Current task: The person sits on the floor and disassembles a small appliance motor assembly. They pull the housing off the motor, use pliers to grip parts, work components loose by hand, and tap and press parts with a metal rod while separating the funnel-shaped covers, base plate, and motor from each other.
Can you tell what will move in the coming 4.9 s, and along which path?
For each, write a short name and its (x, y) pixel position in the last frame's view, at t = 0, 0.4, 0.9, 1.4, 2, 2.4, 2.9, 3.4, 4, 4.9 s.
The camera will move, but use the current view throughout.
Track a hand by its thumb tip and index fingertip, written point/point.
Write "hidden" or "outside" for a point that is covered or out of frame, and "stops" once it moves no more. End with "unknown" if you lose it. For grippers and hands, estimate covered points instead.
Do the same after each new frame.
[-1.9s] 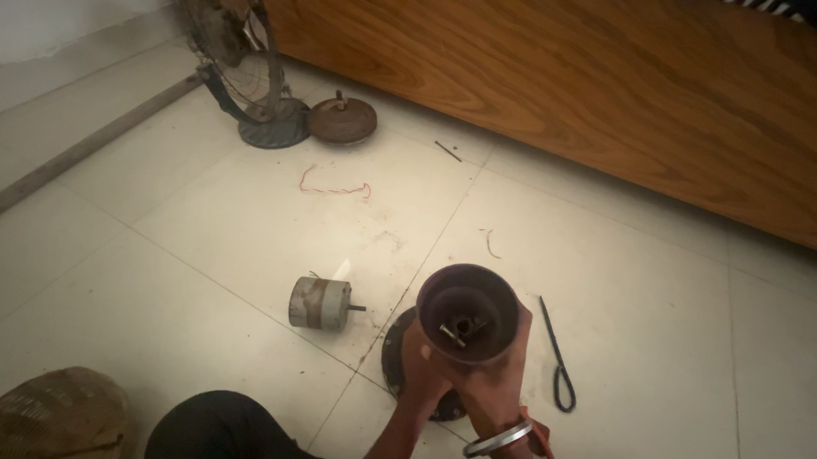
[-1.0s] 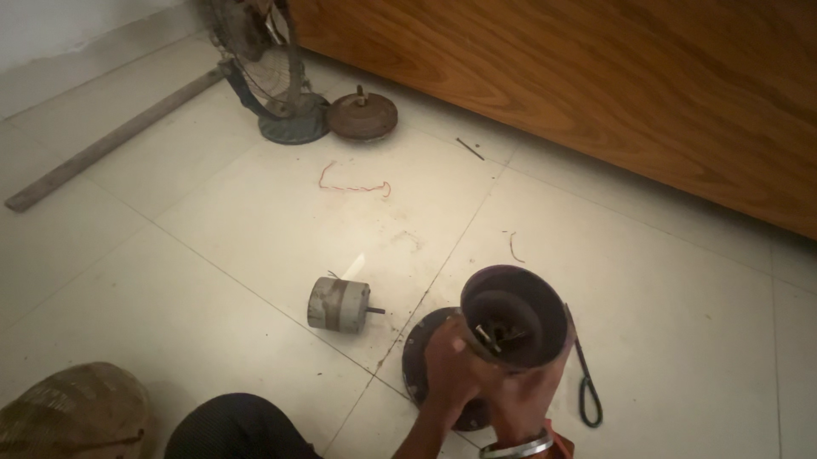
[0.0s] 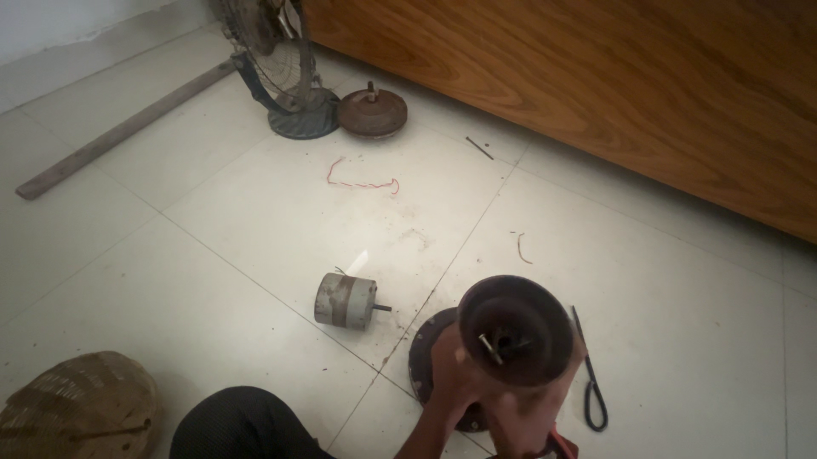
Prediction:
dark funnel-shaped cover with bolt inside: (514, 331) (521, 326) (511, 331) (525, 328) (519, 324) (531, 327) (514, 319) (567, 270) (606, 318) (554, 371)
left hand: (504, 350)/(489, 325) (506, 344)/(497, 327) (498, 342)/(486, 327) (504, 346)/(494, 330) (498, 341)/(489, 327) (504, 346)/(495, 339) (490, 347)/(484, 335) (494, 343)/(482, 345) (495, 339)/(482, 342) (429, 373)/(405, 345)
right hand: (459, 354)/(558, 316) (464, 353)/(555, 314) (457, 352)/(559, 315) (469, 350)/(552, 308) (478, 351)/(499, 323) (477, 358)/(488, 331) (464, 345)/(481, 323) (489, 304)/(490, 300) (535, 340)/(544, 336) (534, 389)/(534, 381)

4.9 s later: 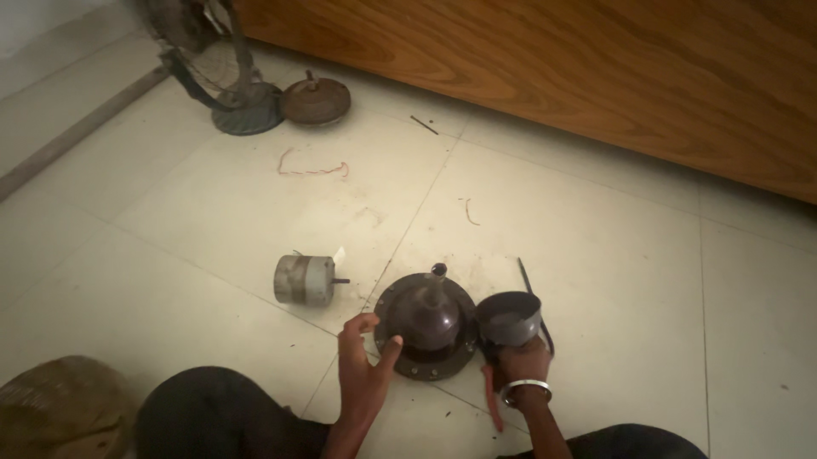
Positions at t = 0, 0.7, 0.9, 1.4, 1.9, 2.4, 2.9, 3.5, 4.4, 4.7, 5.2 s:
dark funnel-shaped cover with bolt inside: (509, 319) (512, 327) (514, 332) stops
dark funnel-shaped cover: (429, 316) (429, 319) (429, 320) (432, 307) (425, 293) (419, 270) (414, 267) (404, 282) (411, 287) (411, 287) (416, 281)
left hand: (399, 341)/(374, 319) (420, 346)/(391, 314) (425, 349)/(392, 311) (443, 339)/(400, 294) (428, 336)/(401, 283) (425, 340)/(392, 277) (425, 338)/(402, 283) (424, 338)/(400, 290) (422, 337)/(402, 298) (421, 338)/(399, 303) (427, 321)/(394, 287)
right hand: (501, 344)/(501, 337) (505, 347)/(518, 336) (510, 351)/(531, 343) (441, 338)/(492, 290) (414, 317)/(452, 271) (412, 297)/(447, 250) (405, 284)/(435, 238) (415, 251)/(422, 237) (422, 254)/(438, 244) (422, 256)/(438, 243) (390, 304)/(437, 259)

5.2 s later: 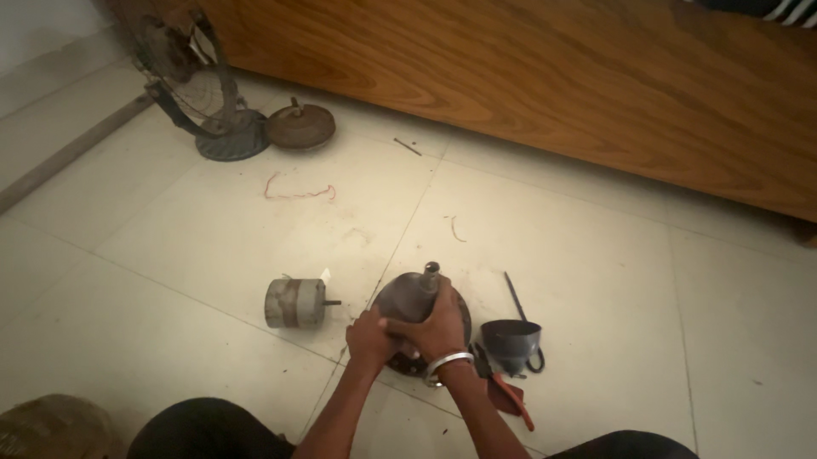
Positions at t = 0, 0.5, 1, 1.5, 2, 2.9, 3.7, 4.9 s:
dark funnel-shaped cover: (410, 298) (424, 211) (500, 260) (500, 307) (441, 254) stops
red-handled pliers: (497, 380) (497, 380) (497, 380) (497, 380) (497, 380) (497, 380) (497, 380) (476, 388)
left hand: (418, 339)/(384, 306) (420, 357)/(414, 301) (420, 356)/(399, 311) (414, 358)/(396, 322) (403, 273)/(409, 265) (439, 257)/(449, 258) (454, 260)/(453, 258) (454, 255)/(440, 255)
right hand: (381, 324)/(425, 277) (411, 240)/(468, 192) (479, 271)/(533, 236) (483, 323)/(526, 294) (427, 282)/(424, 251) (443, 270)/(449, 268) (499, 375)/(503, 373) (473, 416)/(471, 394)

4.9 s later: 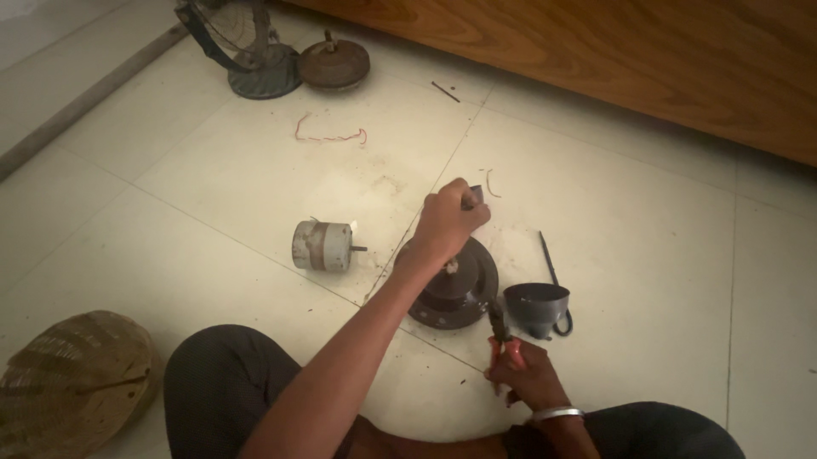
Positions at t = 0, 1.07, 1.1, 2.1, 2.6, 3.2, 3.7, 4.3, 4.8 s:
round dark fan motor with upright shaft: (448, 279) (445, 280) (445, 280) (445, 282) (444, 282) (445, 286) (445, 287) (437, 285) (431, 287)
red-handled pliers: (503, 342) (501, 339) (502, 340) (488, 348) stops
left hand: (486, 209)/(471, 209) (473, 202)/(461, 232) (473, 203)/(461, 232) (476, 208)/(461, 234) (473, 212)/(459, 234) (484, 231)/(458, 242) (468, 232)/(445, 247) (467, 224)/(459, 253) (451, 225)/(447, 247)
right hand: (490, 370)/(490, 350) (486, 351)/(497, 350) (486, 351)/(497, 349) (473, 374)/(491, 360) (468, 380)/(492, 353) (468, 373)/(486, 351) (469, 380)/(488, 354) stops

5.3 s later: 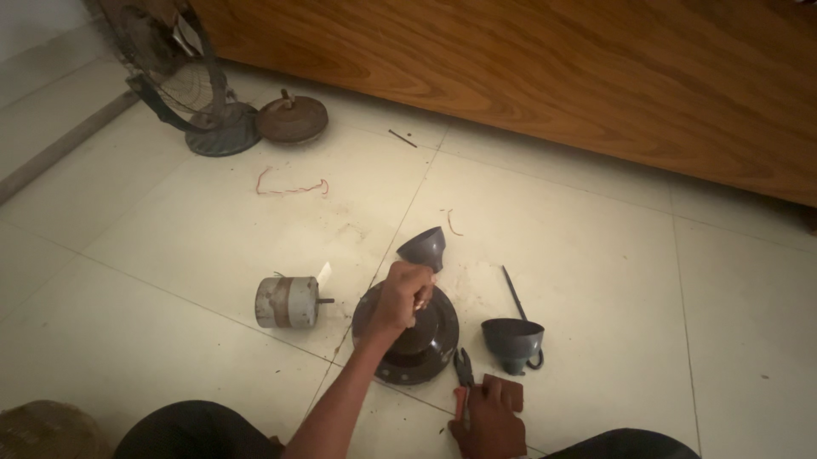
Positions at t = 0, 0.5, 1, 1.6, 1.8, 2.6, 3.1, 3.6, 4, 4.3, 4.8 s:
red-handled pliers: (463, 386) (463, 387) (467, 381) (466, 396) (446, 391) (442, 368) (424, 381) (421, 374) (416, 369) stops
left hand: (431, 274)/(417, 296) (435, 277)/(431, 293) (443, 266)/(433, 289) (426, 265)/(416, 298) (426, 258)/(424, 292) (408, 322)/(396, 294) (404, 336)/(395, 294) (403, 331)/(402, 295) (400, 328)/(398, 292) (400, 330)/(402, 298) (398, 330)/(398, 302)
right hand: (452, 429)/(470, 390) (453, 429)/(469, 388) (460, 382)/(474, 393) (493, 407)/(474, 390) (466, 442)/(438, 397) (431, 402)/(441, 403) (424, 423)/(424, 414) (433, 419)/(411, 399) (426, 412)/(406, 401) (411, 405)/(401, 403) (409, 414)/(415, 409)

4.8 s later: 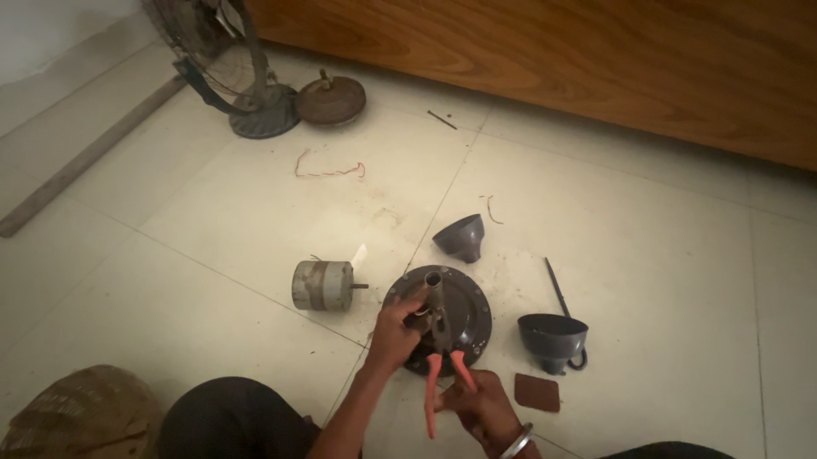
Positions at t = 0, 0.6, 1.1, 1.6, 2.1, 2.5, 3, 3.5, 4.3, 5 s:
red-handled pliers: (446, 357) (448, 356) (448, 356) (446, 355) (445, 353) (441, 355) (457, 364) (497, 369) stops
left hand: (431, 318)/(432, 289) (429, 316)/(431, 290) (431, 316)/(435, 290) (427, 317)/(429, 296) (425, 317)/(427, 301) (423, 318)/(426, 300) (430, 316)/(427, 300) (433, 315)/(432, 305) (433, 310)/(433, 292) (434, 301)/(422, 298)
right hand: (440, 402)/(446, 397) (458, 366)/(436, 359) (463, 358)/(439, 356) (450, 362)/(435, 358) (436, 373)/(430, 373) (436, 376)/(438, 362) (445, 386)/(452, 374) (475, 386)/(487, 385) (478, 381)/(495, 377) (482, 379)/(501, 374)

